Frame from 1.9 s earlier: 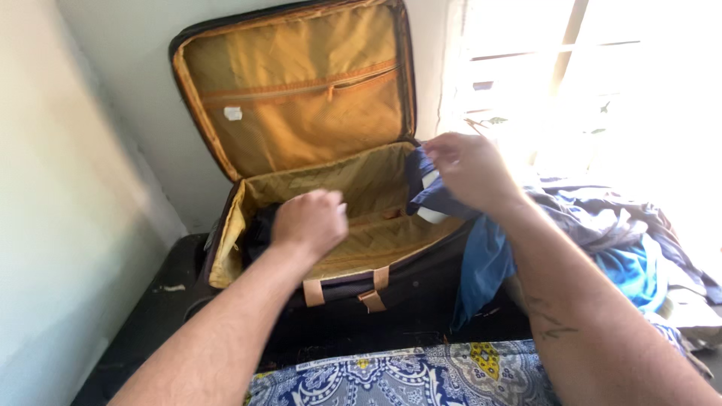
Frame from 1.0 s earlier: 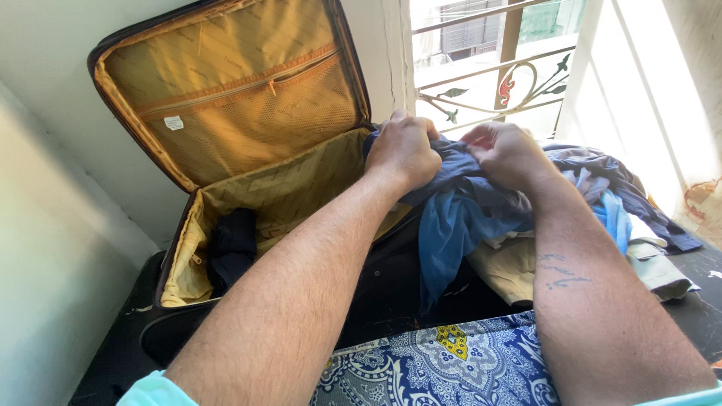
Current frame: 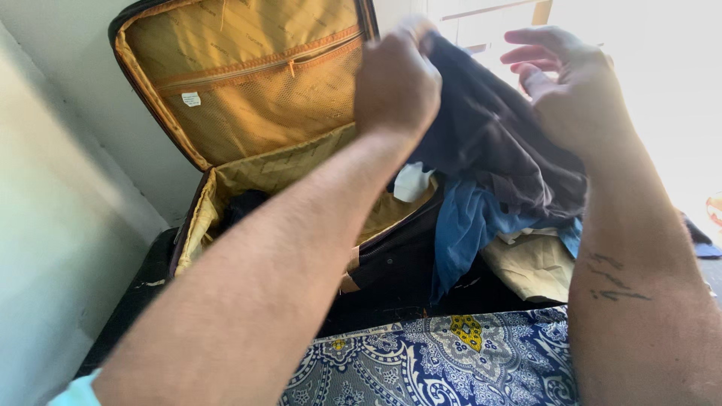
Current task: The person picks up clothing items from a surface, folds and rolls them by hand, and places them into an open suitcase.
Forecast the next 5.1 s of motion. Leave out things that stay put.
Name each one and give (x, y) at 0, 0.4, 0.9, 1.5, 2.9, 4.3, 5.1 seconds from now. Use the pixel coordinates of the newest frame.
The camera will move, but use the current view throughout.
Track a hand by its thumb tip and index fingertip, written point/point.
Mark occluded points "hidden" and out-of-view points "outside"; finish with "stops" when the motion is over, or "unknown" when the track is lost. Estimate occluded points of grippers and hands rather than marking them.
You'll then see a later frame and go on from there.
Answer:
navy blue T-shirt: (485, 135) (370, 154) (410, 241) (389, 225) (433, 227) (397, 214) (386, 230)
left hand: (417, 43)/(427, 35) (163, 1)/outside (290, 243)/(279, 241) (230, 182)/(232, 190) (283, 264)/(282, 256) (201, 226)/(202, 213) (344, 260)/(336, 215)
right hand: (529, 70)/(514, 37) (477, 149)/(467, 142) (413, 184)/(419, 171) (460, 213)/(456, 175) (546, 78)/(531, 63) (519, 68)/(497, 36) (398, 148)/(357, 93)

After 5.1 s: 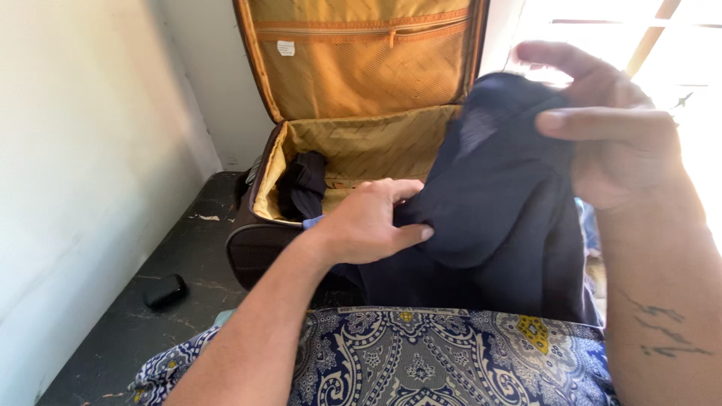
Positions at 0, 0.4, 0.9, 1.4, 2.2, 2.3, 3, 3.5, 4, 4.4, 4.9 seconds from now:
navy blue T-shirt: (496, 214) (467, 184) (438, 195) (433, 207) (361, 223) (351, 220) (391, 191) (446, 189) (439, 181) (441, 187) (440, 176)
left hand: (432, 235)/(429, 189) (346, 129)/(337, 99) (300, 124)/(285, 138) (263, 124)/(265, 117) (220, 127)/(213, 117) (205, 125)/(201, 113) (218, 126)/(223, 121) (261, 144)/(263, 129) (245, 121)/(251, 111) (251, 125)/(259, 112) (232, 98)/(236, 90)
right hand: (550, 131)/(522, 65) (574, 137)/(581, 5) (590, 103)/(561, 96) (541, 157)/(526, 125) (462, 278)/(476, 258) (450, 288)/(470, 260) (520, 128)/(519, 104) (639, 81)/(628, 68) (610, 86)/(610, 89) (630, 82)/(624, 72) (639, 79)/(640, 76)

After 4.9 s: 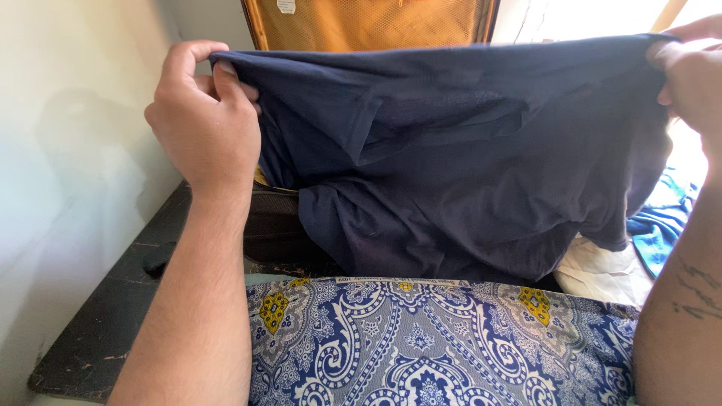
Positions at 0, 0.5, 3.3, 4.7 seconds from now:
navy blue T-shirt: (446, 152) (446, 135) (409, 159) (437, 164)
left hand: (223, 62)/(227, 53) (215, 51)/(219, 32) (358, 34)/(342, 29) (344, 54)/(356, 42)
right hand: (663, 49)/(664, 47) (681, 31)/(658, 34) (477, 52)/(453, 49) (502, 45)/(491, 47)

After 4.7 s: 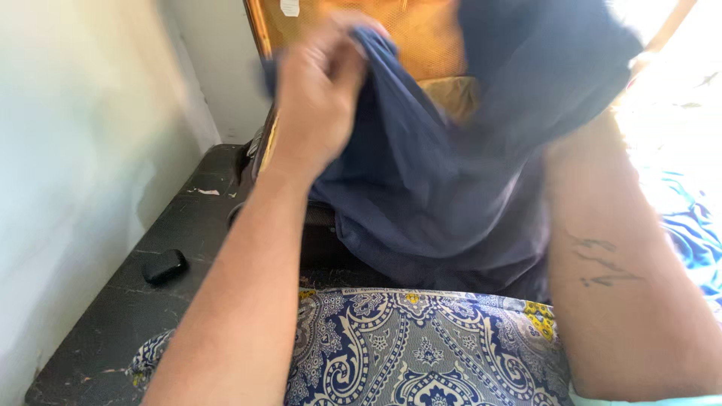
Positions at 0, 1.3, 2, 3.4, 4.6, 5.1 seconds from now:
navy blue T-shirt: (446, 164) (440, 183) (432, 194) (428, 199) (397, 138) (384, 142)
left hand: (348, 45)/(361, 32) (396, 112)/(392, 104) (406, 137)/(402, 131) (405, 114)/(406, 102) outside outside/(254, 0)
right hand: (516, 36)/(504, 37) (510, 55)/(492, 77) (452, 117)/(412, 72) (424, 99)/(426, 88) (457, 24)/(438, 20) (467, 61)/(480, 45)

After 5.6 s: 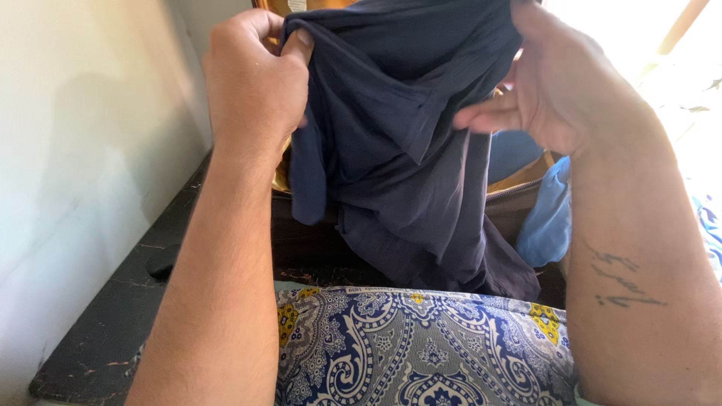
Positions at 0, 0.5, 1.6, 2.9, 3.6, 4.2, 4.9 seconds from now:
navy blue T-shirt: (400, 135) (448, 124) (402, 128) (405, 131) (410, 142) (404, 151) (407, 167)
left hand: (306, 26)/(301, 37) outside (313, 36)/(305, 37) (326, 46)/(315, 42) (341, 42)/(333, 39) (331, 70)/(327, 86) (325, 83)/(324, 84)
right hand: outside/(510, 26) (509, 50)/(507, 14) (489, 37)/(495, 48) (513, 34)/(520, 30) (510, 52)/(522, 44) (500, 71)/(504, 56) (498, 81)/(480, 81)

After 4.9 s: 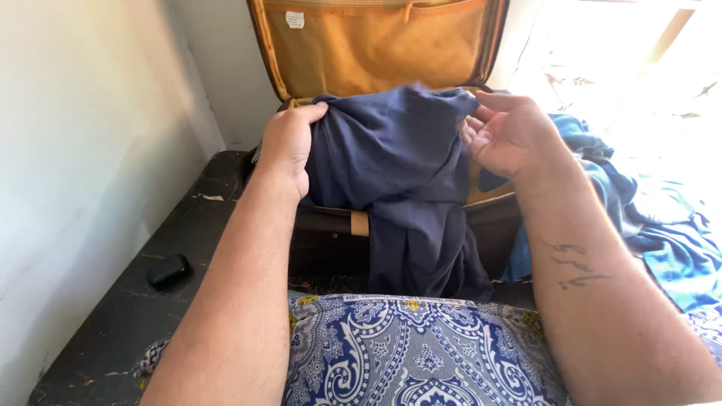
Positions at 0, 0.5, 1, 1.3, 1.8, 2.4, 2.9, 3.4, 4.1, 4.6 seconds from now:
navy blue T-shirt: (400, 175) (395, 172) (398, 174) (404, 169) (400, 159) (388, 146) (406, 141) (472, 153) (418, 207) (414, 206)
left hand: (320, 95)/(319, 96) (319, 95)/(331, 103) (320, 105)/(314, 112) (324, 89)/(328, 99) (323, 74)/(340, 69) (331, 79)/(345, 39) (343, 57)/(344, 38) (421, 46)/(427, 36) (393, 153)/(369, 135) (383, 129)/(391, 145)
right hand: (486, 92)/(469, 92) (451, 110)/(455, 86) (468, 114)/(457, 106) (469, 92)/(467, 87) (402, 93)/(396, 63) (405, 100)/(404, 48) (422, 72)/(418, 57) (538, 16)/(517, 5) (443, 131)/(426, 133) (434, 131)/(415, 140)

